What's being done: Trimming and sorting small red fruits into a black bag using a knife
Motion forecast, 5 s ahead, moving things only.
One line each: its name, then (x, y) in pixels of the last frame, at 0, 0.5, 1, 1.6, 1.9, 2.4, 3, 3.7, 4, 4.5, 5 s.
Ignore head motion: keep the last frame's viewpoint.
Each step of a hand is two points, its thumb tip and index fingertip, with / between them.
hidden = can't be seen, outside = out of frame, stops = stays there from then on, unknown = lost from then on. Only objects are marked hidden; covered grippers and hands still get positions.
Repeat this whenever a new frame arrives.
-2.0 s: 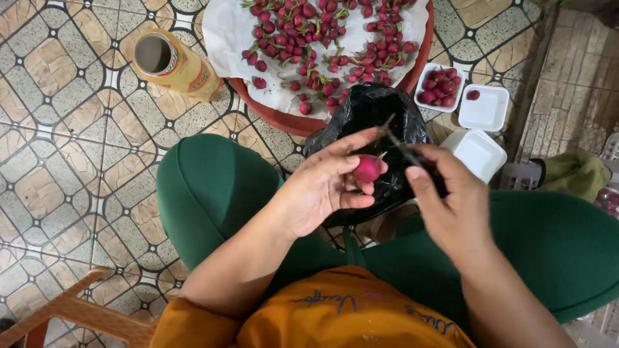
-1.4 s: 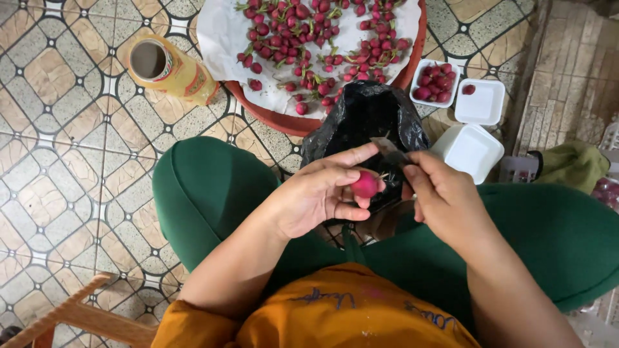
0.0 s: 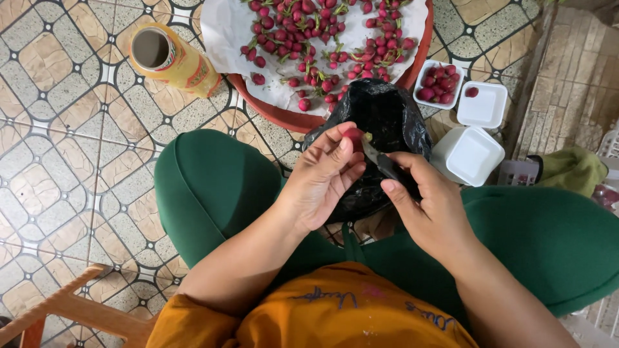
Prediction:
black-handled knife: (390, 166) (390, 166) (390, 168) (394, 169) (395, 169) (395, 172) (399, 173) (427, 184) outside (505, 88) (491, 49)
round red radish: (353, 139) (356, 139) (353, 141) (359, 147) (362, 151) (363, 150) (360, 153) (396, 176) (618, 70) (487, 101) (465, 100)
left hand: (347, 141)/(353, 127) (351, 143)/(354, 125) (363, 152)/(351, 121) (370, 158)/(358, 128) (371, 161)/(364, 132) (360, 152)/(363, 128) (355, 151)/(361, 128) (377, 175)/(381, 131) (336, 140)/(337, 116) (355, 145)/(353, 128) (362, 146)/(359, 132)
right hand: (387, 176)/(386, 156) (388, 174)/(387, 154) (387, 177)/(388, 159) (390, 177)/(391, 145) (391, 177)/(392, 143) (394, 182)/(396, 145) (396, 184)/(399, 146) (395, 193)/(436, 140) (613, 78)/outside (480, 102)/(503, 86) (479, 65)/(490, 41)

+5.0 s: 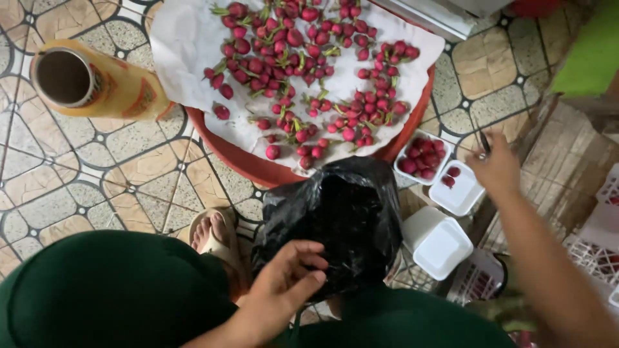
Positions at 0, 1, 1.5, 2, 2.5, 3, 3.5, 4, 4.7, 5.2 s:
black-handled knife: (485, 144) (372, 96) (410, 100) outside outside outside (407, 303) (411, 292) (405, 311) (402, 314)
red radish with short stem: hidden hidden (366, 126) outside outside (357, 294) (376, 222) (381, 257) (377, 262) (376, 271)
left hand: (322, 276)/(322, 250) (304, 272)/(307, 248) (316, 304)/(320, 279) outside outside/(365, 340) (358, 317)/(370, 284) (384, 246)/(387, 203) (385, 291)/(391, 232) (381, 285)/(392, 247) (381, 298)/(390, 257)
right hand: (469, 157)/(485, 134) (377, 103)/(356, 79) (369, 128)/(382, 83) outside outside outside/(458, 347) (409, 339)/(405, 295) (411, 314)/(408, 289) (405, 342)/(415, 278) (403, 347)/(413, 280)

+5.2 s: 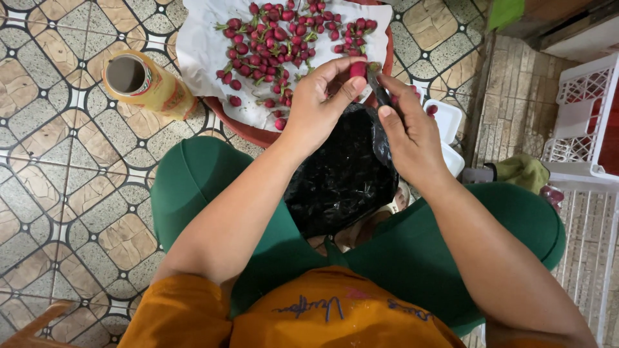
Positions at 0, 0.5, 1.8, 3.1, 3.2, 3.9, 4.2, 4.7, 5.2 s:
black-handled knife: (381, 95) (382, 95) (385, 96) (387, 100) (384, 118) (391, 136) (437, 95) (512, 9) (471, 112)
red radish with short stem: (358, 71) (357, 70) (360, 76) (354, 70) (344, 58) (345, 55) (368, 88) (461, 32) (461, 125)
left hand: (364, 80)/(365, 65) (364, 81)/(363, 60) (365, 85)/(372, 67) (356, 82)/(360, 60) (349, 73)/(352, 47) (345, 65)/(335, 20) (370, 98)/(363, 49) (419, 13)/outside (315, 48)/(314, 53)
right hand: (385, 107)/(383, 77) (384, 106)/(383, 78) (385, 108)/(386, 70) (387, 114)/(384, 76) (384, 126)/(383, 79) (375, 161)/(372, 103) (387, 112)/(438, 47) (460, 41)/outside (458, 124)/(474, 106)

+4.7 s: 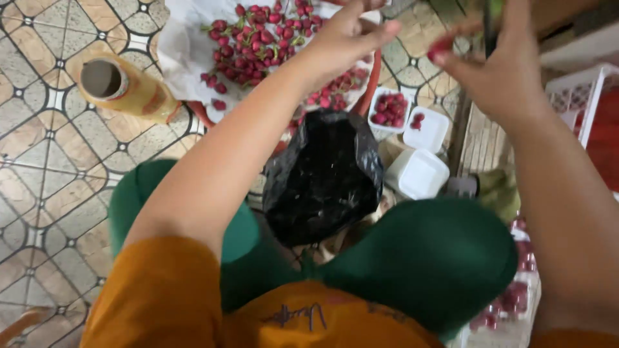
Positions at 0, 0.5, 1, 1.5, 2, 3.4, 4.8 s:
black-handled knife: (489, 29) (458, 121) (467, 121) (467, 100) (443, 38) (383, 79) (374, 95)
red radish with short stem: (440, 49) (449, 134) (431, 131) stops
red radish with green stem: hidden hidden hidden (326, 24) (349, 14) (344, 56) (348, 93)
left hand: (397, 29)/outside (303, 54)/(302, 59) (334, 43)/(323, 49) (334, 12)/(336, 20) (364, 31)/(355, 17) (353, 73)/(348, 46) (355, 104)/(356, 80)
right hand: (439, 58)/outside (446, 133)/(462, 115) (454, 128)/(469, 114) (454, 111)/(467, 103) (426, 62)/(442, 27) (387, 89)/(384, 86) (384, 109)/(376, 77)

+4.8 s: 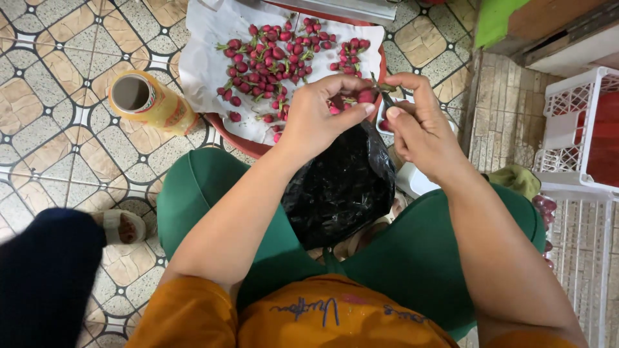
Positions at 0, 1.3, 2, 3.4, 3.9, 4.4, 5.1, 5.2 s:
black-handled knife: (387, 100) (431, 95) (461, 114) (467, 131) (473, 121) (504, 95) (409, 121) (401, 112)
red radish with green stem: (366, 97) (384, 92) (454, 125) (424, 143) (424, 143) (424, 143) hidden hidden
left hand: (371, 107)/(371, 86) (380, 101)/(379, 68) (341, 72)/(334, 70) (353, 48)/(351, 44) (382, 39)/(380, 36) (390, 123)/(387, 106) (350, 118)/(344, 114) (351, 120)/(345, 111)
right hand: (396, 112)/(389, 83) (390, 110)/(438, 46) (450, 125)/(465, 108) (459, 132)/(473, 121) (465, 120)/(482, 108) (485, 67)/(507, 31) (398, 134)/(399, 93) (397, 133)/(398, 91)

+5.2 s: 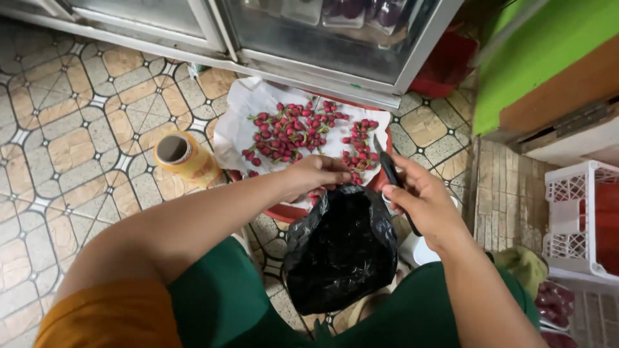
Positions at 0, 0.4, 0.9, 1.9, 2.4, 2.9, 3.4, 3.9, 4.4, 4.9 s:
small red radish: hidden hidden (349, 168) (367, 151) stops
left hand: (351, 177)/(348, 171) (359, 166)/(356, 162) (351, 159)/(352, 163) (367, 155)/(373, 142) (368, 153)/(374, 141) (368, 160)/(373, 142) (371, 160)/(374, 137) (371, 162)/(373, 143) stops
right hand: (388, 190)/(389, 157) (388, 194)/(391, 169) (393, 198)/(395, 175) (396, 196)/(400, 174) (392, 197)/(395, 177) (392, 196)/(395, 176) (394, 196)/(395, 175) (391, 193)/(396, 179) stops

